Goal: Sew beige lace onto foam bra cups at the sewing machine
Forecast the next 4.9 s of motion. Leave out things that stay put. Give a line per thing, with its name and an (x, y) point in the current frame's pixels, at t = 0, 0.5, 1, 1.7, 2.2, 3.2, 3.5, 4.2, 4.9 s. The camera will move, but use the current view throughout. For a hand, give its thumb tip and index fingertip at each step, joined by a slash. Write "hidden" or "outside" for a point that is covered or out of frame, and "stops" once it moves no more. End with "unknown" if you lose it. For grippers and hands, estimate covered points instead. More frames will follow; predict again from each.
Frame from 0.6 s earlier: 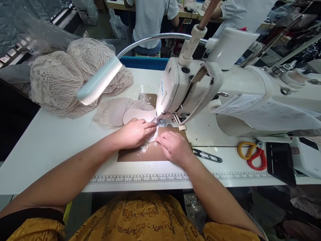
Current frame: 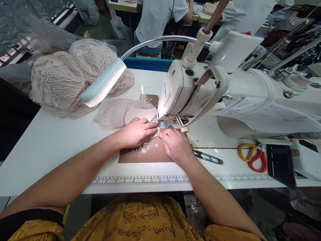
foam bra cup piece with beige lace and mesh: (132, 115) (132, 114) (132, 114) (128, 132) (127, 128) (126, 124) (126, 122) (123, 117) (122, 145)
left hand: (151, 135)/(158, 130) (149, 132)/(157, 127) (151, 130)/(157, 125) (154, 143)/(156, 138) (152, 140)/(158, 132) (153, 135)/(157, 131) (153, 134)/(158, 129) (150, 127)/(152, 119) (141, 168)/(148, 170)
right hand: (166, 138)/(159, 136) (166, 135)/(158, 130) (166, 135)/(159, 130) (170, 135)/(162, 132) (165, 139)/(158, 136) (164, 140)/(158, 136) (165, 140)/(158, 137) (161, 137)/(157, 131) (161, 138)/(157, 134)

